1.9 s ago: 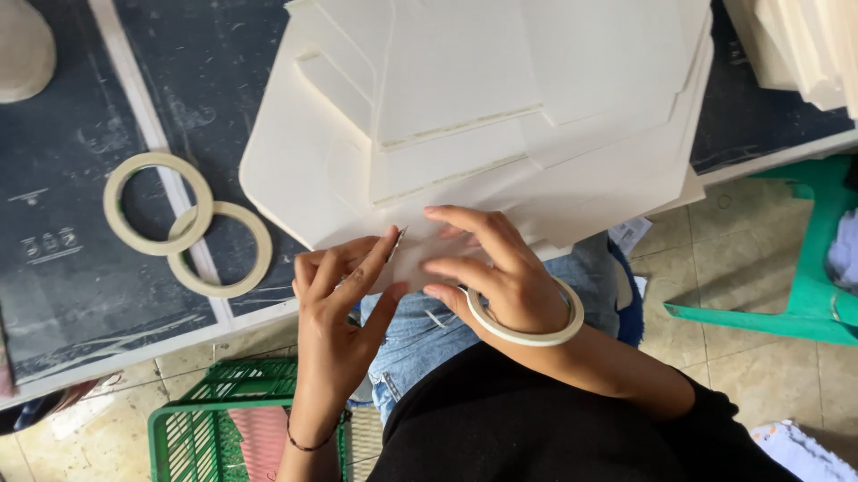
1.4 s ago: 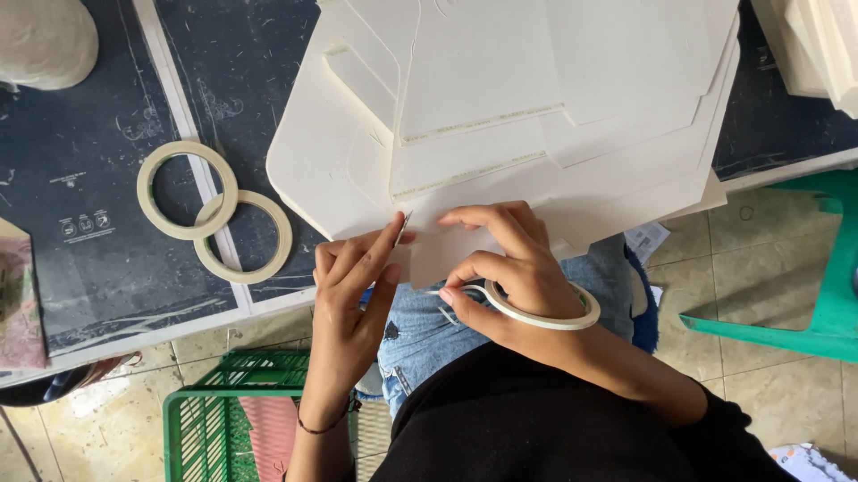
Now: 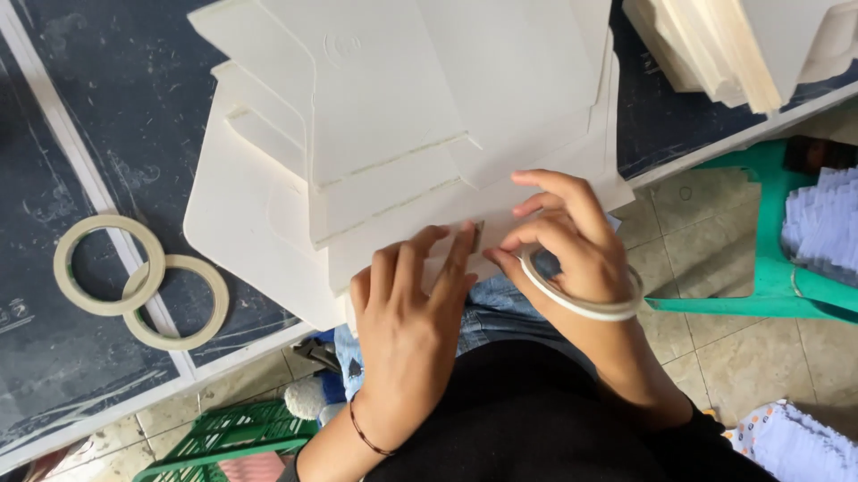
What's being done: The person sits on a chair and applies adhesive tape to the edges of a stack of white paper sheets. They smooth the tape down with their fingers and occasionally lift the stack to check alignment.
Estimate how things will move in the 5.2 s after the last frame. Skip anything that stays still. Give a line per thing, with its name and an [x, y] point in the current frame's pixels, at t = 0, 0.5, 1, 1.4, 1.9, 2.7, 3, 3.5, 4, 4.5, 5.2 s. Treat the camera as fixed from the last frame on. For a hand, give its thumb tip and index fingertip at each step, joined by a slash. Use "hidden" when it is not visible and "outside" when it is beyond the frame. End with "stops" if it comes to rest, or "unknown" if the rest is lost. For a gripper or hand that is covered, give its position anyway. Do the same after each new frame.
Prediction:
fanned stack of white paper sheets: [436, 120] [422, 88] [415, 117] [415, 117] [415, 117] [431, 104] [425, 117] [436, 127] [436, 127] [436, 127] [424, 106]
thin white adhesive tape roll: [579, 285] [568, 247] [573, 287] [457, 320] [561, 282] [564, 250] [558, 270] [477, 325] [469, 335] [570, 269] [566, 251]
small metal cutter blade: [477, 236] [455, 216] [423, 234] [339, 286] [340, 282] [446, 224] [463, 212] [331, 266] [337, 273] [379, 256] [462, 213]
left hand: [470, 272]/[469, 224] [413, 260]/[445, 205] [363, 263]/[420, 226] [330, 321]/[334, 274] [357, 318]/[334, 270] [398, 265]/[436, 212] [437, 258]/[452, 205] [335, 309]/[321, 258] [357, 315]/[329, 267] [390, 295]/[371, 247] [422, 253]/[452, 203]
right hand: [490, 247]/[513, 251] [483, 204]/[490, 189] [481, 254]/[483, 246] [369, 322]/[374, 323] [468, 278]/[486, 264] [493, 210]/[487, 206] [481, 219]/[490, 227] [383, 313]/[393, 307] [374, 316]/[373, 300] [486, 240]/[508, 248] [486, 204]/[500, 208]

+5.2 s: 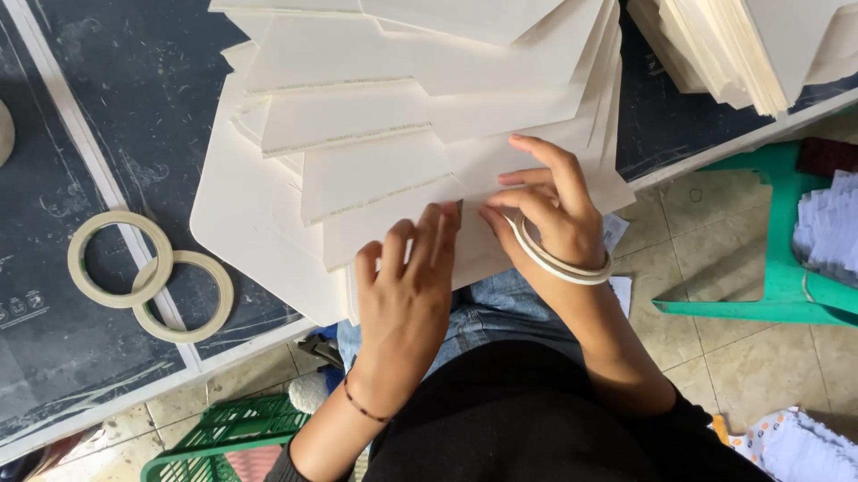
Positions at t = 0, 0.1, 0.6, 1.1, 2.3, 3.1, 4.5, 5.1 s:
thin white adhesive tape roll: [560, 252] [555, 266] [547, 277] [497, 316] [579, 275] [560, 309] [577, 277] [561, 264]
small metal cutter blade: [459, 213] [466, 208] [448, 226] [351, 244] [455, 242] [463, 213] [464, 230] [456, 222]
left hand: [419, 252]/[448, 203] [434, 241]/[457, 197] [415, 261]/[437, 220] [334, 278]/[341, 237] [448, 278]/[450, 234] [436, 248]/[455, 206] [468, 270]/[458, 220] [414, 256]/[446, 210]
right hand: [482, 204]/[496, 208] [488, 213]/[494, 226] [482, 218]/[485, 219] [411, 308]/[419, 300] [490, 242]/[519, 245] [476, 259]/[482, 255] [490, 238]/[512, 243] [481, 215]/[495, 216]

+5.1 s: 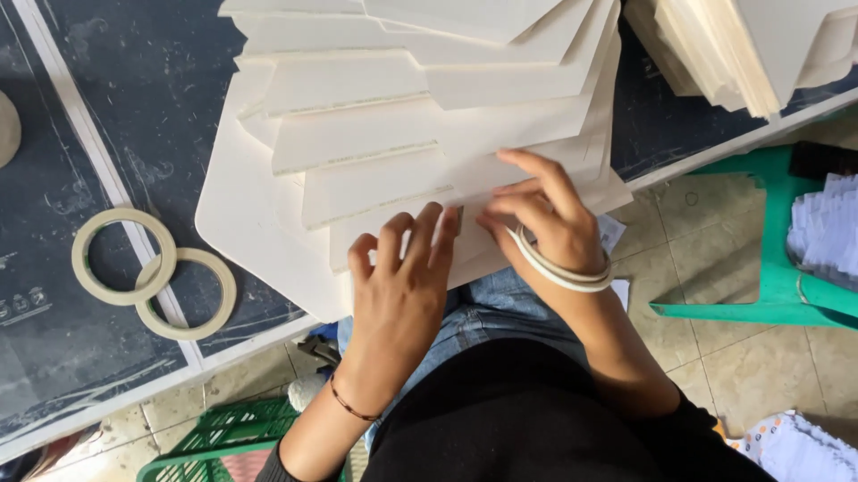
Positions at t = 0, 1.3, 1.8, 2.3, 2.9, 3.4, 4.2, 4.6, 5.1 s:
fanned stack of white paper sheets: [429, 107] [430, 121] [431, 107] [426, 104] [440, 86] stops
thin white adhesive tape roll: [560, 260] [580, 265] [596, 279] [563, 264] [472, 322] [515, 306] [602, 288] [584, 254] [575, 282]
small metal cutter blade: [459, 220] [345, 267] [467, 238] [465, 220] [345, 262] [337, 264] [475, 223] [457, 228] [483, 216]
left hand: [417, 253]/[448, 208] [359, 311]/[337, 260] [403, 258]/[460, 225] [431, 249]/[455, 209] [350, 304]/[340, 253] [355, 308]/[332, 257] [438, 243]/[470, 208] [425, 252]/[456, 211] [444, 255]/[470, 212]
right hand: [482, 213]/[496, 213] [487, 251]/[509, 247] [498, 235]/[526, 232] [491, 216]/[499, 220] [383, 312]/[391, 308] [420, 296]/[434, 279] [506, 243]/[541, 240] [502, 209]/[517, 182] [503, 230]/[507, 229]

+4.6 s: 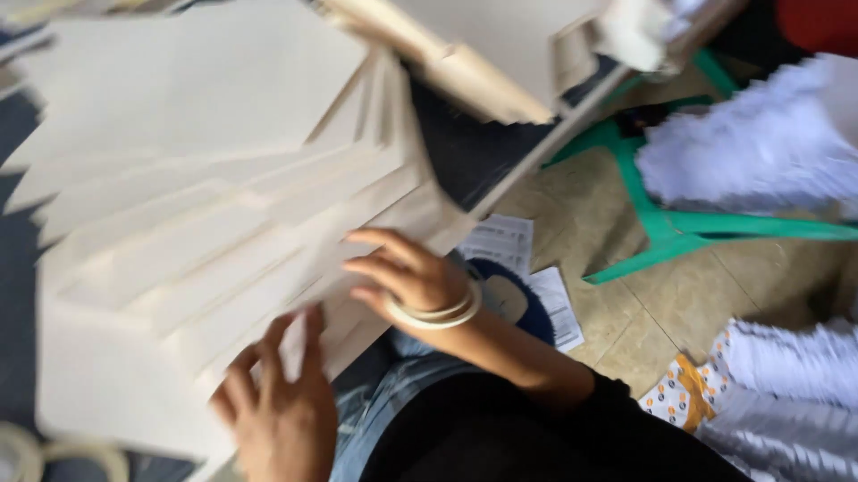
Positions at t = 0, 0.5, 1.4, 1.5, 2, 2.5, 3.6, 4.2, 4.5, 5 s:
fanned stack of white paper sheets: [228, 181] [245, 216] [239, 246] [239, 246] [239, 246] [239, 246] [239, 246] [239, 246] [239, 246] [235, 227]
thin white adhesive tape roll: [433, 300] [430, 329] [349, 402] [342, 407] [390, 359] [424, 325] [375, 389] [401, 349] [423, 315] [415, 311]
small metal cutter blade: [319, 319] [343, 298] [233, 396] [230, 400] [233, 399] [325, 327] [214, 375] [214, 404] [257, 364] [294, 308]
left hand: [297, 353]/[312, 305] [322, 345]/[329, 299] [238, 439]/[214, 393] [237, 443]/[217, 395] [257, 433]/[221, 396] [341, 366]/[309, 325] [229, 419]/[193, 376] [253, 434]/[199, 402] [281, 394]/[237, 360] [303, 336]/[277, 304]
right hand: [352, 287]/[349, 264] [358, 306]/[358, 306] [272, 428]/[270, 423] [262, 439]/[260, 432] [306, 382]/[320, 367] [347, 322]/[364, 320] [296, 408]/[299, 396] [321, 370]/[332, 352] [351, 320]/[367, 318] [345, 295]/[342, 293]

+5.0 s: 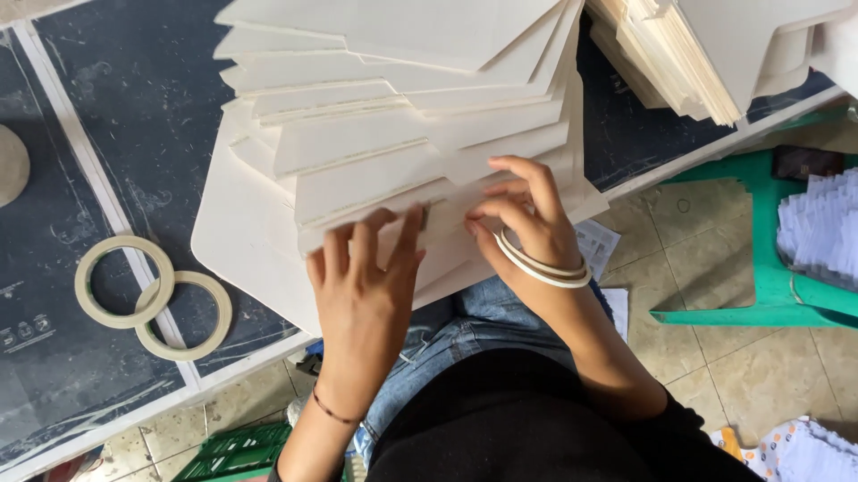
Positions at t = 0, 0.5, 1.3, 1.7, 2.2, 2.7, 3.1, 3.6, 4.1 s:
fanned stack of white paper sheets: [409, 114] [402, 124] [408, 133] [408, 133] [405, 116] [405, 123] [408, 137] [408, 137] [413, 126]
thin white adhesive tape roll: [543, 260] [544, 300] [464, 329] [541, 274] [537, 259] [533, 299] [438, 328] [538, 280] [572, 281]
small metal cutter blade: [424, 217] [450, 228] [311, 276] [372, 262] [424, 227] [433, 233] [316, 275] [321, 279] [448, 249]
left hand: [419, 247]/[415, 206] [416, 262]/[445, 219] [345, 322]/[303, 270] [375, 296]/[360, 252] [385, 263]/[417, 220] [386, 271]/[424, 229] [335, 323]/[309, 270] [351, 322]/[314, 274] [406, 272]/[443, 238]
right hand: [474, 221]/[475, 218] [469, 252]/[469, 250] [380, 315]/[375, 284] [463, 251]/[484, 251] [465, 227]/[470, 223] [454, 259]/[457, 252] [355, 324]/[365, 322] [457, 266]/[477, 257] [483, 242]/[503, 246]

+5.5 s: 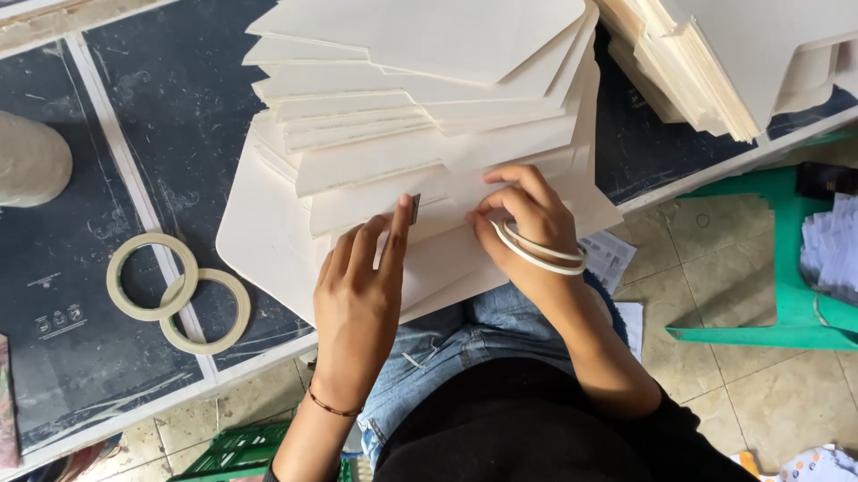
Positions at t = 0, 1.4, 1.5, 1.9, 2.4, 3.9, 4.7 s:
fanned stack of white paper sheets: [429, 120] [436, 129] [437, 131] [415, 106] [416, 5] [404, 103] [404, 103]
thin white adhesive tape roll: [540, 248] [520, 274] [493, 274] [493, 262] [590, 113] [481, 259] [456, 292]
small metal cutter blade: [414, 209] [300, 223] [304, 224] [295, 225] [310, 235] [285, 230] [327, 236]
left hand: [376, 245]/[405, 198] [314, 262]/[292, 221] [315, 262]/[296, 219] [318, 261]/[285, 218] [362, 278]/[294, 234] [329, 269]/[263, 225] [354, 289]/[310, 230]
right hand: [473, 218]/[484, 216] [439, 243]/[442, 231] [414, 247]/[413, 231] [414, 217]/[412, 209] [527, 31]/[602, 2] [409, 229]/[393, 224] [383, 286]/[384, 284]

